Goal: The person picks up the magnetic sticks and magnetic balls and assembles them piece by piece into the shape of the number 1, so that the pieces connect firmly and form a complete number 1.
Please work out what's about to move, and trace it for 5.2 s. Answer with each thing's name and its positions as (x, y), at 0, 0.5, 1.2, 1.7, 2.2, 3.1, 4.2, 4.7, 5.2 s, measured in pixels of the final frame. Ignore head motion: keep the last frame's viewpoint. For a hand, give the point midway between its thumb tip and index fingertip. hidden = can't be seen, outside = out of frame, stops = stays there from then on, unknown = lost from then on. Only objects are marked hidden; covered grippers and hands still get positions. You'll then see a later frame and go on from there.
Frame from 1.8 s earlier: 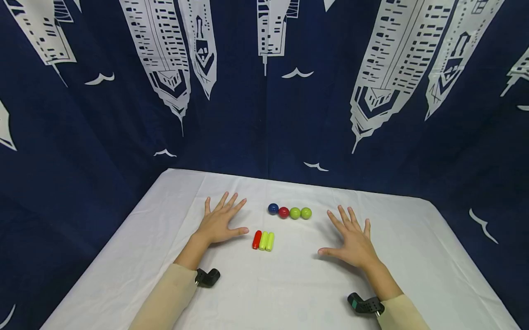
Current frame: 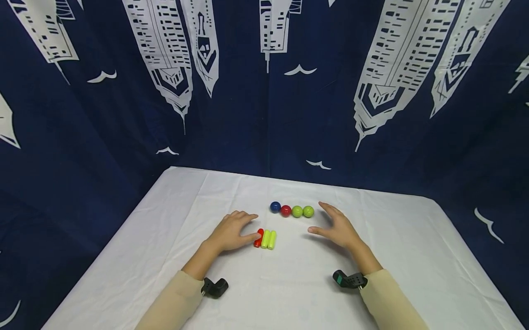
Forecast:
red magnetic stick: (260, 237) (260, 237) (257, 236) (254, 234) (252, 227) (273, 226) (296, 234) (304, 238) (306, 239)
green magnetic ball: (308, 212) (308, 212) (308, 212) (308, 211) (310, 211) (318, 214) (318, 217) stops
left hand: (264, 226) (267, 233) (266, 235) (262, 234) (259, 228) (282, 225) (304, 232) (312, 236) (314, 236)

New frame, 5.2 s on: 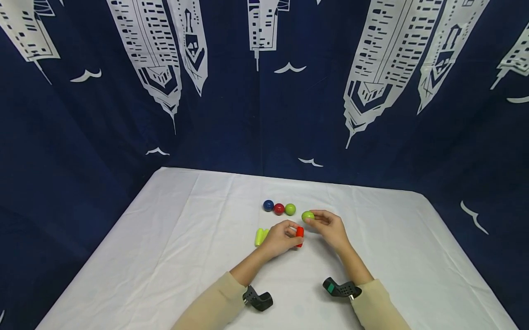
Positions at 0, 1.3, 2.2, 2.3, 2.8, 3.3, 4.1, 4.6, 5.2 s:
red magnetic stick: (299, 237) (302, 238) (303, 237) (303, 236) (303, 237) (305, 237) (309, 231) stops
left hand: (307, 234) (309, 237) (310, 234) (310, 234) (310, 235) (310, 235) (305, 224) (303, 209) (301, 198)
right hand: (314, 216) (309, 220) (310, 230) (309, 232) (308, 233) (309, 233) (313, 228) stops

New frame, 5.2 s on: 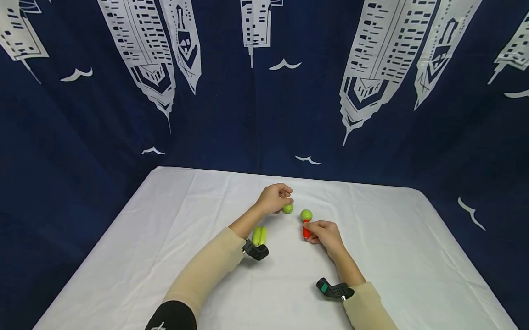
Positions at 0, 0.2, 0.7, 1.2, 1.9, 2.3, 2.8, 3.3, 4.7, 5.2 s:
green magnetic ball: (288, 208) (288, 208) (288, 208) (287, 207) (289, 207) (291, 212) (291, 218) (293, 226) (306, 244) (307, 242)
left hand: (298, 196) (299, 199) (298, 205) (296, 207) (298, 207) (300, 211) (300, 218) (303, 226) (313, 244) (313, 241)

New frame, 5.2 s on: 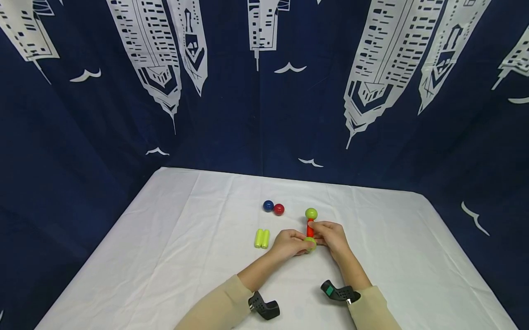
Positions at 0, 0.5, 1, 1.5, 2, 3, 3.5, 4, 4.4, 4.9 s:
green magnetic ball: (310, 244) (310, 244) (309, 245) (308, 243) (308, 242) (309, 240) (309, 236) stops
left hand: (316, 243) (316, 243) (317, 243) (317, 241) (316, 241) (314, 244) (303, 242) (283, 233) (267, 227) (265, 231)
right hand: (314, 226) (314, 226) (314, 228) (316, 233) (315, 236) (314, 237) (312, 232) stops

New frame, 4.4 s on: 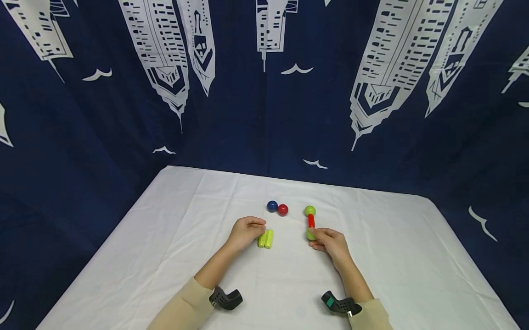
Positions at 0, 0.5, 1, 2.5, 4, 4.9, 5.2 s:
yellow-green magnetic stick: (262, 239) (262, 239) (261, 238) (280, 237) (305, 249) (308, 247) (309, 247)
left hand: (271, 227) (269, 230) (268, 233) (287, 233) (312, 245) stops

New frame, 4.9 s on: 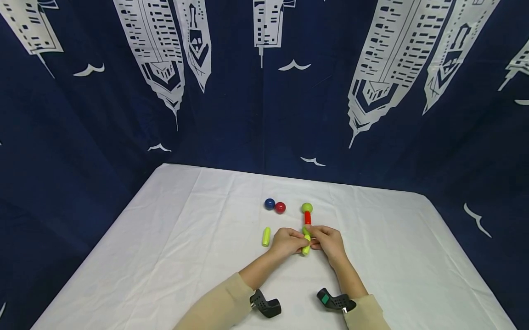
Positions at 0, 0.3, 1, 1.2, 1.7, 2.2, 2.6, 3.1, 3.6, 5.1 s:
left hand: (312, 242) (313, 242) (314, 242) (314, 242) (313, 242) (313, 241) (312, 240) (311, 240) (302, 230) (288, 201)
right hand: (313, 228) (313, 227) (313, 227) (315, 228) (317, 234) (314, 241) (314, 242) (312, 244) (313, 240) (313, 235)

